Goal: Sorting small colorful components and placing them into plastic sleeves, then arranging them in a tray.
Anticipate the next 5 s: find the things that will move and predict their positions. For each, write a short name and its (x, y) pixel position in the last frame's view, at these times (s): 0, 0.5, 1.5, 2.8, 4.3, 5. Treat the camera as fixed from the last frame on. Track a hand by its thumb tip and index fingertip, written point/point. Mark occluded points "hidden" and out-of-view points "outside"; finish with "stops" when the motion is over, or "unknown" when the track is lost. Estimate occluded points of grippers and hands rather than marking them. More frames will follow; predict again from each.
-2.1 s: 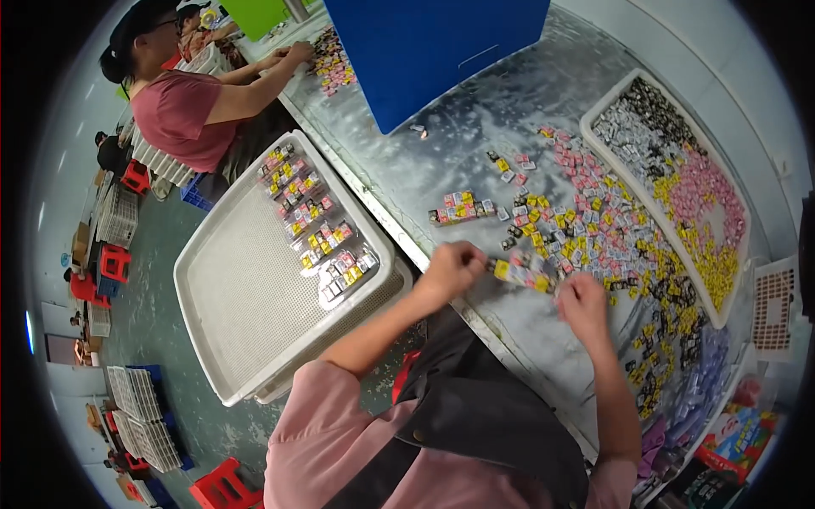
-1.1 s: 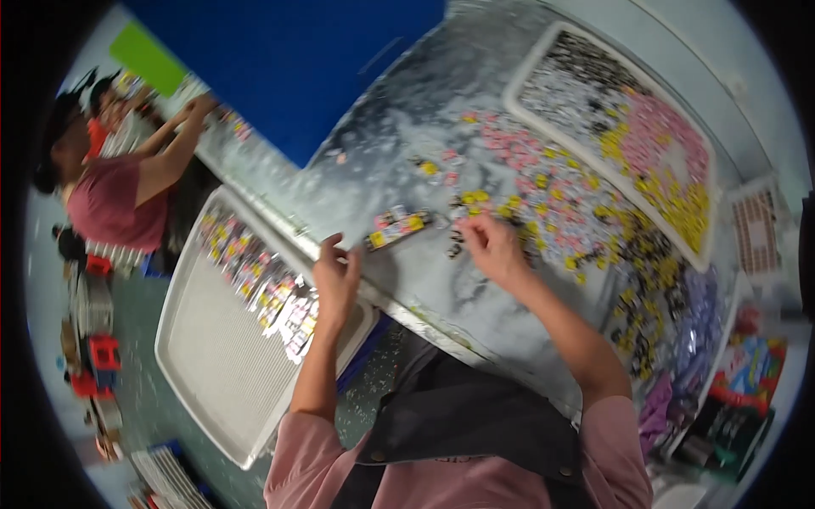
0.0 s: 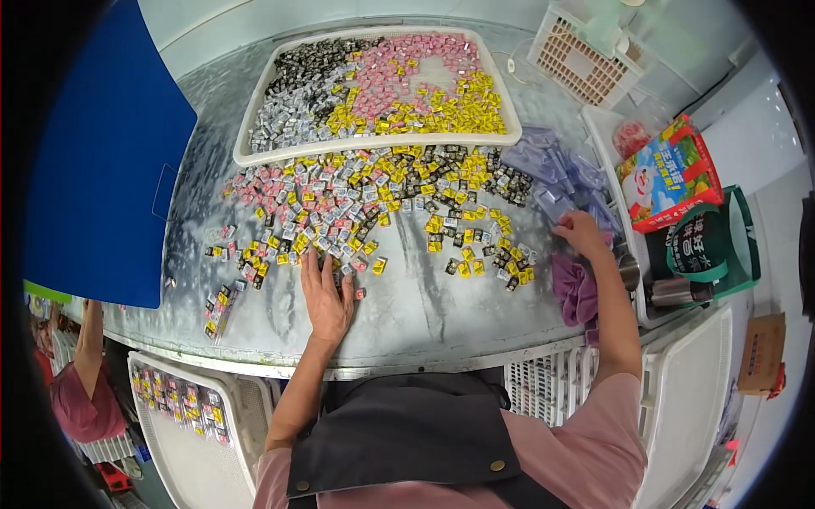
clear plastic sleeve: hidden hidden hidden hidden (319, 298) (289, 311)
left hand: (347, 275)/(329, 257) (346, 284)/(329, 263) (315, 311)/(302, 304) (314, 326)/(295, 313) (364, 271)/(377, 255) (349, 280)/(381, 264)
right hand: (558, 229)/(565, 226) (552, 221)/(561, 218) (365, 169)/(362, 159) (562, 226)/(567, 220) (390, 298)/(390, 298) (380, 313)/(378, 307)

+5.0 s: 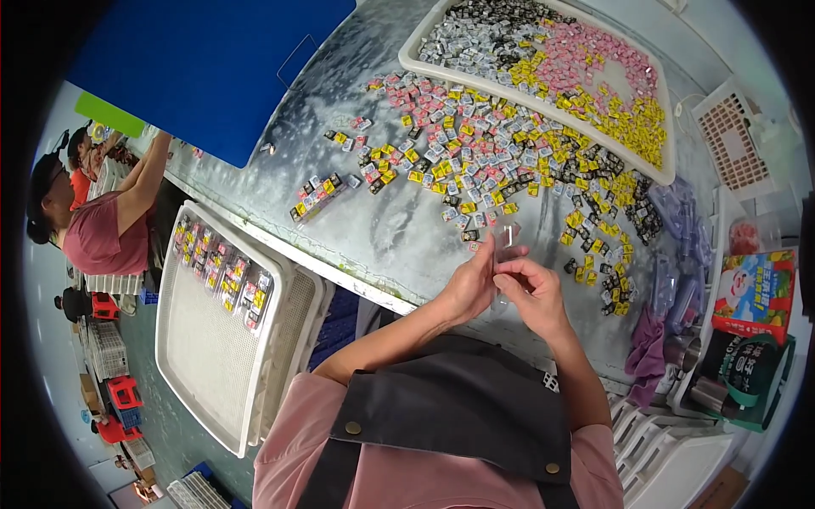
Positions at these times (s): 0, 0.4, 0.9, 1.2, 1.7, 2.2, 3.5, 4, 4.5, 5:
clear plastic sleeve: (506, 258) (551, 267) (676, 300) (537, 288) (489, 291) stops
left hand: (481, 233)/(514, 232) (499, 239)/(502, 234) (624, 295)/(621, 268) (472, 218)/(471, 185) (488, 214)/(485, 181) (478, 242)/(477, 210) (484, 234)/(493, 218) (418, 222)/(423, 202) (463, 225)/(464, 213) (440, 236)/(440, 212)
right hand: (497, 279)/(497, 272) (533, 268)/(536, 271) (687, 308)/(685, 305) (511, 293)/(512, 285) (515, 216)/(512, 191) (508, 247)/(507, 226) (497, 247)/(501, 230) (494, 243)/(496, 225) (481, 242)/(487, 222) (503, 252)/(508, 229)

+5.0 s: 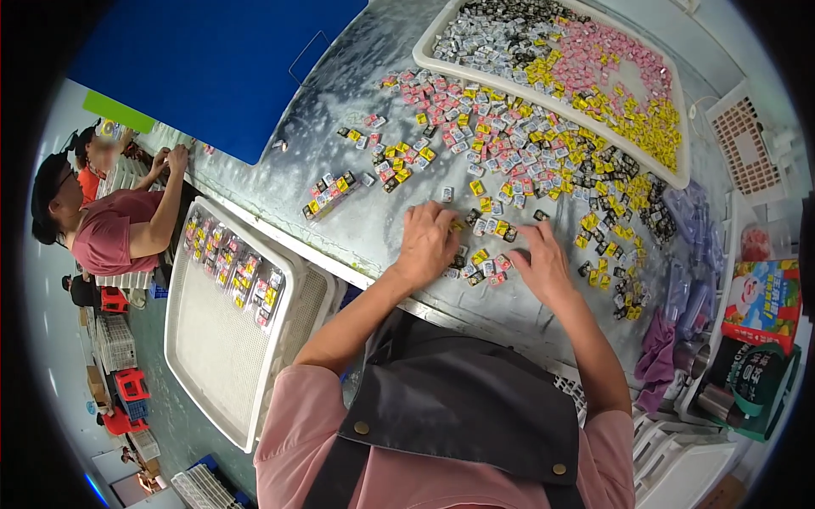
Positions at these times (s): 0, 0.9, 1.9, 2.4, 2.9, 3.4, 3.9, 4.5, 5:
left hand: (454, 235)/(454, 211) (490, 228)/(489, 218) (472, 232)/(471, 219) (477, 234)/(481, 216) (466, 224)/(469, 211) (478, 233)/(477, 223) (465, 224)/(473, 211) (479, 233)/(489, 210) (481, 278)/(492, 258)
right hand: (517, 252)/(523, 229) (522, 270)/(520, 257) (525, 245)/(529, 224) (511, 244)/(511, 216) (503, 236)/(510, 215) (516, 249)/(523, 223) (519, 244)/(520, 222) (519, 240)/(518, 221) (497, 280)/(500, 267)

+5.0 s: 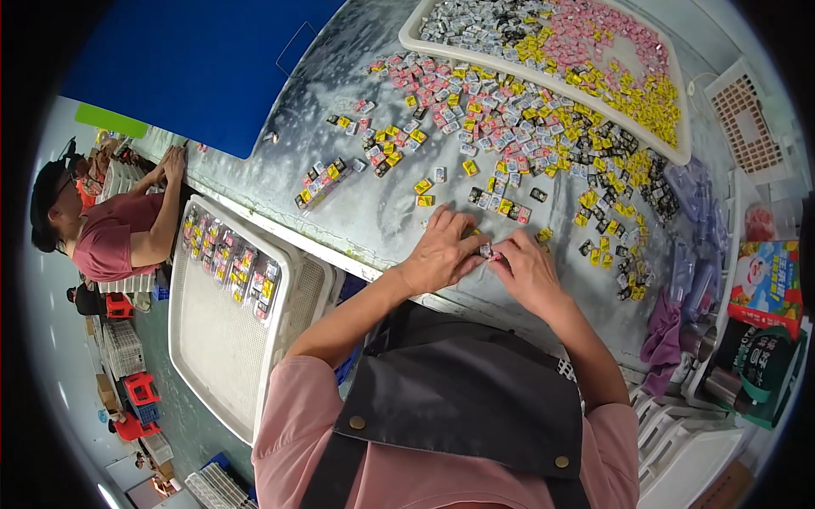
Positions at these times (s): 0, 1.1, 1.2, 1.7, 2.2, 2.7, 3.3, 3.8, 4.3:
left hand: (478, 261)/(489, 240) (468, 276)/(475, 261) (470, 281)/(476, 265) (477, 294)/(484, 282) (476, 242)/(481, 228) (470, 210)/(477, 185) (476, 221)/(487, 202) (468, 222)/(486, 197) (478, 222)/(493, 199)
right hand: (495, 263)/(497, 249) (503, 254)/(512, 250) (528, 248)/(535, 247) (494, 262)/(505, 252) (533, 231)/(539, 219) (523, 225)/(525, 204) (525, 231)/(524, 212) stops

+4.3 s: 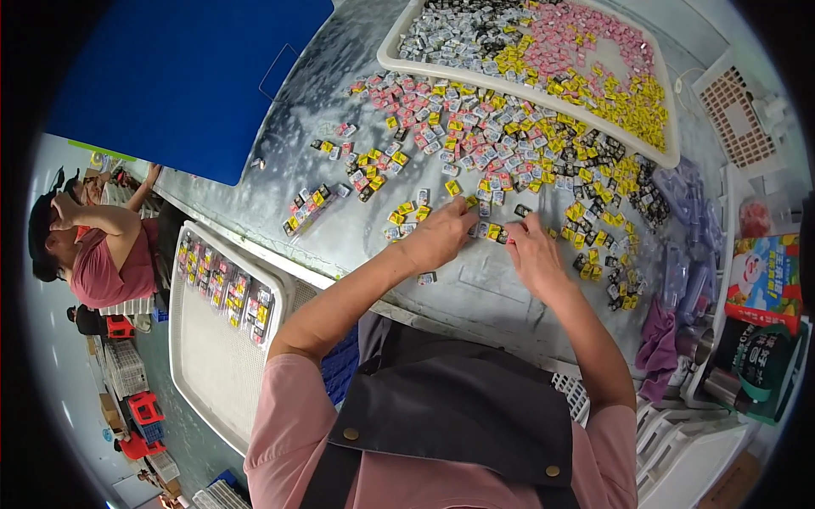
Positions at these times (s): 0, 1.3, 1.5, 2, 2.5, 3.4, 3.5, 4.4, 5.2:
long row of colorful pieces: (490, 232) (493, 285) stops
left hand: (465, 241)/(479, 217) (464, 291)/(483, 272) (460, 289)/(476, 275) (457, 297)/(471, 275) (456, 292)/(461, 269) (475, 219)/(480, 202) (475, 219)/(480, 202) (469, 238)/(472, 217) (468, 241)/(474, 221)
right hand: (512, 245)/(509, 230) (515, 299)/(515, 282) (518, 298)/(519, 287) (514, 313)/(518, 290) (519, 209)/(513, 194) (512, 208)/(507, 191) (510, 208)/(505, 194) (511, 244)/(511, 229) (551, 242)/(557, 233)

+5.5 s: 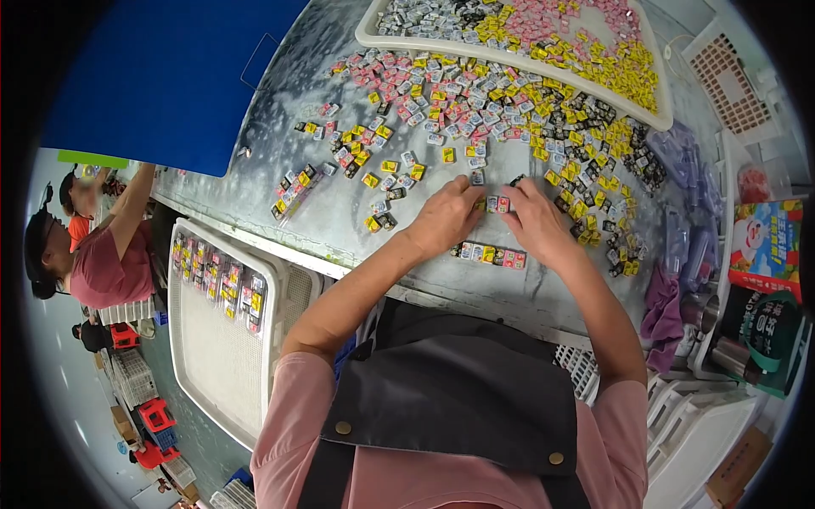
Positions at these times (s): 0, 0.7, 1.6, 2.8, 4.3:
clear plastic sleeve: (489, 253) (489, 253) (489, 253) (492, 248) (294, 192)
long row of colorful pieces: (489, 255) (489, 255) (489, 255) (492, 252) (295, 193)
short row of colorful pieces: (494, 204) (496, 230) (493, 240) (493, 232) (285, 183)
left hand: (478, 212)/(483, 193) (483, 239)/(492, 221) (478, 267)/(484, 239) (452, 236)/(452, 231) (366, 216)/(369, 206)
right hand: (506, 215)/(505, 192) (501, 240)/(504, 225) (497, 289)/(504, 240) (540, 243)/(543, 245) (631, 217)/(638, 222)

